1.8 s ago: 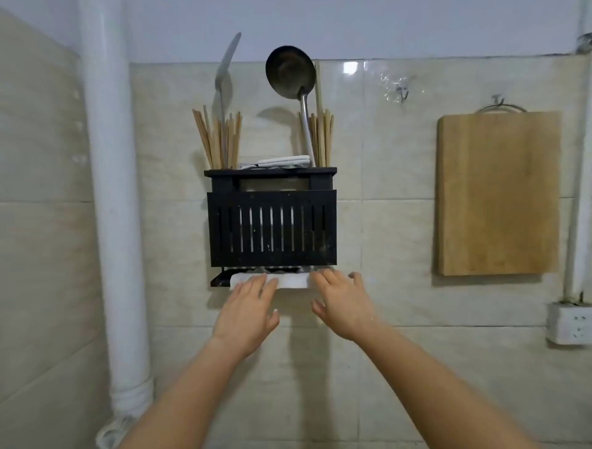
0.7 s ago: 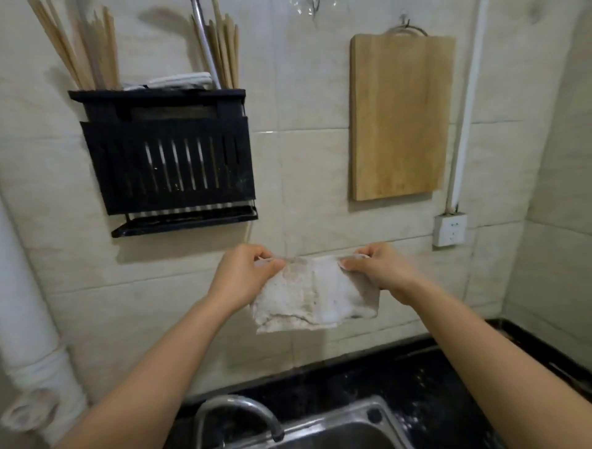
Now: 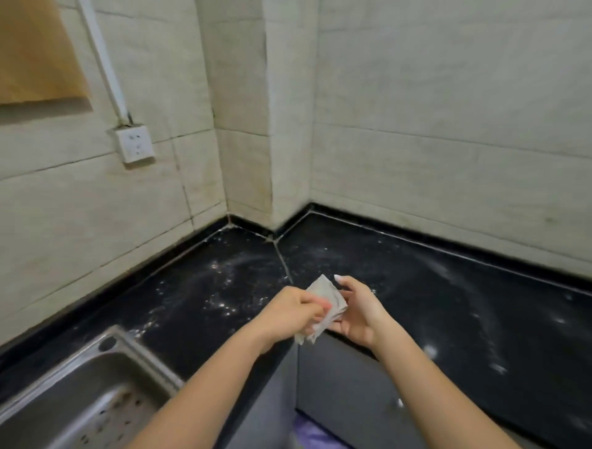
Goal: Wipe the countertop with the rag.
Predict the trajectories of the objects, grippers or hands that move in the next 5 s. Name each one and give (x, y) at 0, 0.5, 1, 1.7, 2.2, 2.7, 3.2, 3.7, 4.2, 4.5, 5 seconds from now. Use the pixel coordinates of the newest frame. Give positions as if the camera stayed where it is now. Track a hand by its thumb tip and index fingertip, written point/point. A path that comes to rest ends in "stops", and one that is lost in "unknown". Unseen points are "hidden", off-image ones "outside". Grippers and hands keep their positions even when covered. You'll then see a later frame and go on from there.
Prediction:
white rag: (323, 306) outside outside outside outside outside outside outside outside outside outside
left hand: (321, 312)/(333, 315) outside outside outside outside outside outside outside outside outside outside
right hand: (330, 283)/(316, 294) outside outside outside outside outside outside outside outside outside outside

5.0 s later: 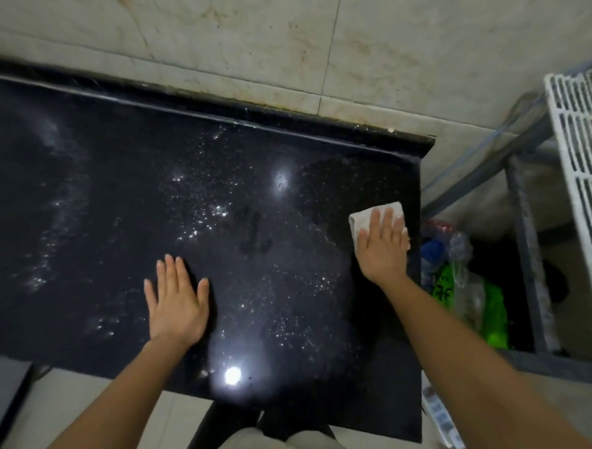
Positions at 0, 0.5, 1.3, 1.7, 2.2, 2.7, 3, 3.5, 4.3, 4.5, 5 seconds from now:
white rag: (378, 229) (356, 240) (353, 201) (288, 273) (381, 295) (384, 377) (293, 373) (385, 346) (330, 293) (228, 307) (337, 232)
left hand: (203, 277)/(175, 257) (203, 279)/(174, 260) (203, 278)/(174, 258) (202, 278)/(175, 260) (203, 280)/(176, 261) (199, 287)/(175, 261) (190, 291)/(175, 260) stops
right hand: (363, 231)/(377, 213) (350, 245)/(350, 221) (339, 202)/(354, 183) (288, 289)/(280, 261) (368, 304)/(384, 279) (369, 382)/(396, 352) (274, 377)/(300, 352) (365, 339)/(394, 326) (312, 293)/(336, 273) (212, 326)/(225, 288) (319, 235)/(338, 216)

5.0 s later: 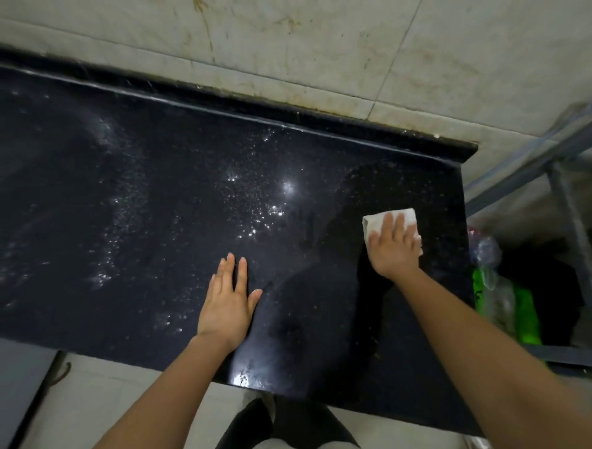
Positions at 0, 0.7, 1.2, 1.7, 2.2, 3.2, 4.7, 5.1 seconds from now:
white rag: (391, 231) (370, 189) (331, 211) (302, 195) (400, 171) (296, 143) (324, 175) (255, 249)
left hand: (258, 284)/(237, 253) (259, 285)/(235, 254) (222, 233)/(194, 211) (222, 226)/(194, 208) (222, 226)/(195, 207) (220, 223)/(193, 205) (221, 223)/(193, 205) (188, 245)/(168, 227)
right hand: (375, 234)/(389, 216) (356, 194)/(368, 177) (328, 223)/(323, 200) (296, 206)/(294, 182) (379, 163)/(404, 163) (277, 142)/(301, 132) (318, 181)/(318, 163) (261, 261)/(253, 247)

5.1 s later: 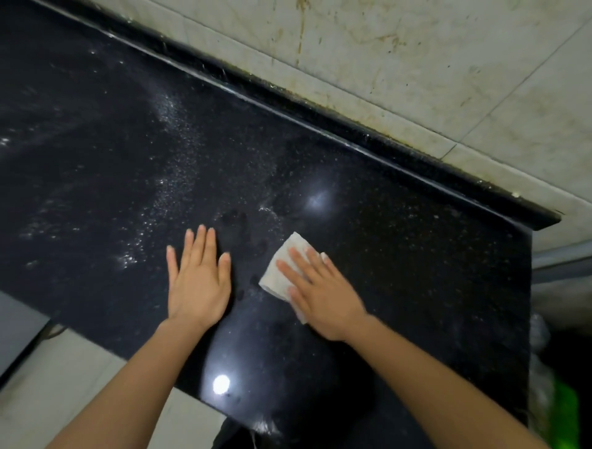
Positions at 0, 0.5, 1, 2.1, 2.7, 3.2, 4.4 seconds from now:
white rag: (291, 270) (256, 267) (316, 201) (258, 297) (267, 340) (213, 377) (222, 286)
left hand: (225, 250)/(209, 224) (133, 304)/(79, 293) (132, 303)/(78, 292) (137, 308)/(83, 290) (138, 310)/(82, 290) (138, 311)/(83, 290) (75, 288)/(45, 255)
right hand: (296, 286)/(289, 266) (252, 287)/(251, 259) (299, 207)/(311, 186) (249, 309)/(262, 280) (257, 349)/(279, 316) (193, 380)/(229, 355) (207, 293)/(233, 264)

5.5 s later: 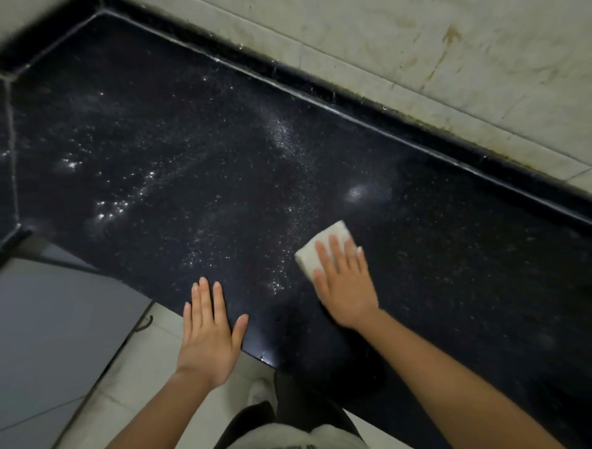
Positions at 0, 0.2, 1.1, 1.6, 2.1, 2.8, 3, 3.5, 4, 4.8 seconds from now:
white rag: (327, 253) (313, 288) (424, 196) (338, 194) (349, 149) (377, 145) (343, 131) (346, 136) (301, 174) (359, 158)
left hand: (243, 316)/(213, 282) (243, 314)/(212, 281) (266, 199)/(237, 176) stops
right hand: (318, 271)/(322, 245) (317, 307)/(306, 280) (411, 198)/(426, 182) (339, 203)/(331, 183) (338, 153)/(352, 136) (357, 146)/(381, 140) (326, 132)/(347, 120) (330, 141)/(349, 126) (305, 186)/(293, 164) (353, 153)/(364, 144)

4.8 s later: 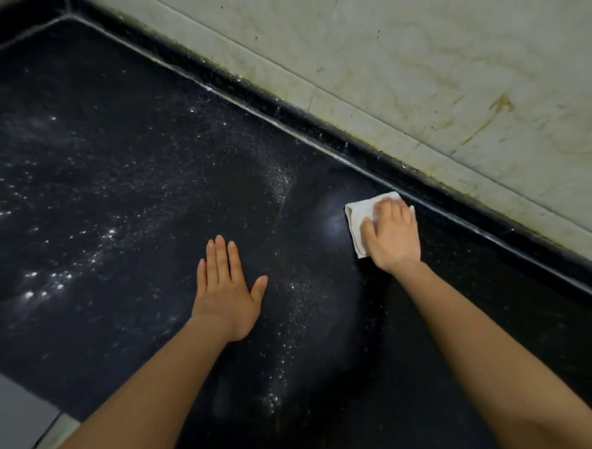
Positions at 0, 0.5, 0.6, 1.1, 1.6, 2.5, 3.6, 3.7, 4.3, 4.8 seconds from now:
white rag: (375, 221) (357, 287) (382, 262) (338, 309) (270, 323) (343, 347) outside (209, 427) (293, 341) (290, 265)
left hand: (263, 272)/(227, 240) (262, 272)/(226, 240) (263, 272)/(227, 240) (262, 274)/(229, 239) (131, 365)/(126, 316) (132, 371)/(127, 323) (130, 372)/(124, 326) (129, 372)/(124, 327) (129, 370)/(127, 324) (133, 363)/(128, 325)
right hand: (369, 217)/(379, 204) (349, 292)/(354, 257) (371, 258)/(385, 233) (334, 312)/(331, 281) (265, 330)/(270, 292) (337, 346)/(353, 316) outside/(295, 439) (187, 443)/(229, 403) (279, 343)/(311, 318) (279, 267)/(299, 239)

